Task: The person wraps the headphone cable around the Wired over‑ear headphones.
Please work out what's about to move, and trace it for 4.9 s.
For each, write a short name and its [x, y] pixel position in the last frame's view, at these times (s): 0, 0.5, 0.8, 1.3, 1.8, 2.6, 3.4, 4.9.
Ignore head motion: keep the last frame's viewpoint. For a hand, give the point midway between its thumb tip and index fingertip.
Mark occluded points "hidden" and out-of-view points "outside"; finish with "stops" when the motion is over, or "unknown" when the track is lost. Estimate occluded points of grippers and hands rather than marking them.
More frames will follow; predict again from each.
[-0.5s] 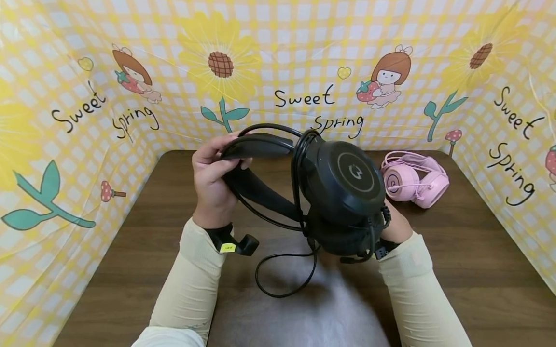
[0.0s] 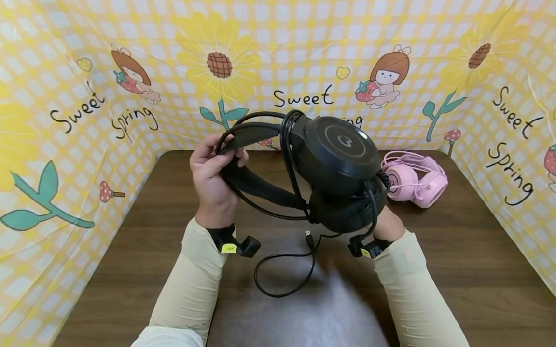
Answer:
black wired over-ear headphones: [306, 172] [300, 159] [294, 150] [288, 144] [282, 141] [277, 148] [276, 152] [273, 165]
left hand: [224, 142] [218, 138] [215, 136] [212, 135] [209, 133] [226, 135] [235, 138] [245, 144]

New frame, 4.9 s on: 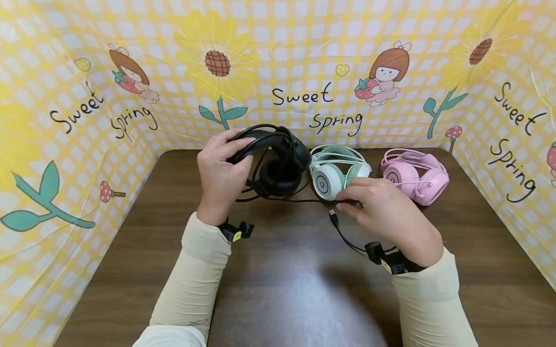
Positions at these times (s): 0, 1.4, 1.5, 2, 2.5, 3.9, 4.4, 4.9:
black wired over-ear headphones: [271, 164] [290, 208] [290, 210] [294, 215] [299, 222] [296, 179] [296, 166] [290, 147]
left hand: [243, 143] [272, 182] [272, 182] [269, 191] [250, 186] [220, 145] [212, 138] [210, 135]
right hand: [327, 204] [344, 195] [344, 194] [343, 189] [336, 189] unknown

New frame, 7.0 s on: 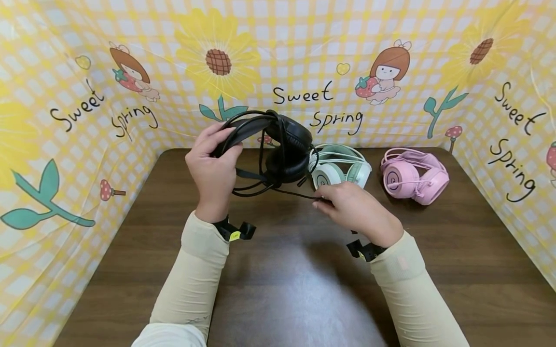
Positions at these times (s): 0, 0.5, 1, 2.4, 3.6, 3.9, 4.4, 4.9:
black wired over-ear headphones: [269, 152] [272, 162] [277, 175] [289, 202] [290, 210] [289, 208] [283, 201] [282, 200]
left hand: [230, 135] [242, 140] [251, 149] [276, 177] [277, 188] [274, 183] [266, 172] [261, 167]
right hand: [306, 204] [310, 202] [314, 200] [320, 199] [320, 184] [312, 190] [300, 192] [295, 190]

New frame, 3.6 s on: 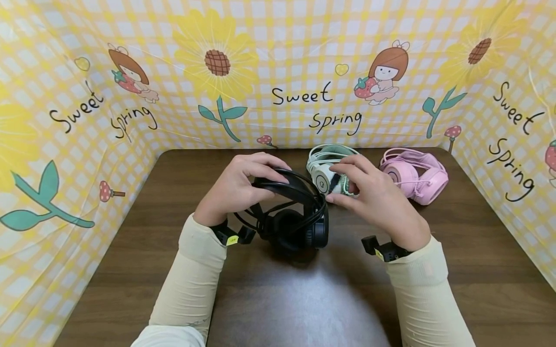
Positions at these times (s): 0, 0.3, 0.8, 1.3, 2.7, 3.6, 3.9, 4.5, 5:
black wired over-ear headphones: [288, 210] [287, 208] [282, 201] [280, 200] [273, 192] [265, 180] [262, 177] [256, 176] [252, 176]
left hand: [275, 188] [272, 183] [265, 172] [259, 168] [232, 151] [224, 146] stops
right hand: [318, 184] [310, 190] [298, 193] [293, 190] [292, 177] [281, 170] [273, 171] [264, 170] [262, 169]

